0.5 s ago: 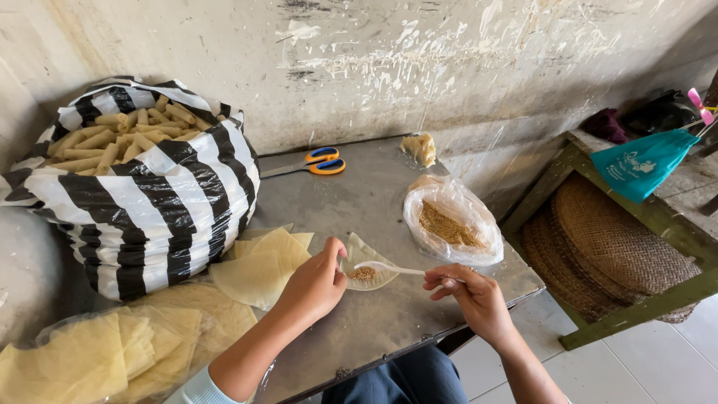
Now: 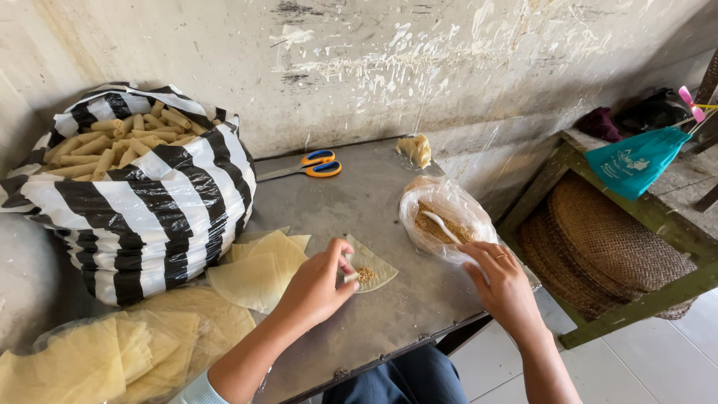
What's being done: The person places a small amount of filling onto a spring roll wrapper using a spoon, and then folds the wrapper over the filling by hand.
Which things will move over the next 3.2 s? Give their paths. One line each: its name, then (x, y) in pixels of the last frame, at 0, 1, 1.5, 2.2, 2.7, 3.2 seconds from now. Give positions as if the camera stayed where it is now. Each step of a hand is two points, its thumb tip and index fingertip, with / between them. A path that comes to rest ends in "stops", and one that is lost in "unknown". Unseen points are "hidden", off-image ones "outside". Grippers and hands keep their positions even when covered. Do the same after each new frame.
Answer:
spring roll wrapper with filling: (367, 267) (357, 261) stops
left hand: (352, 284)/(346, 255) (350, 286)/(349, 277) (353, 278)/(344, 274) (348, 268)/(342, 267) (351, 267)/(341, 265) (345, 267)/(340, 267)
right hand: (467, 266)/(466, 247) (365, 288)/(362, 272) (362, 283)/(360, 272) (362, 281)/(364, 270) (362, 267)/(367, 259) (369, 266)/(365, 264)

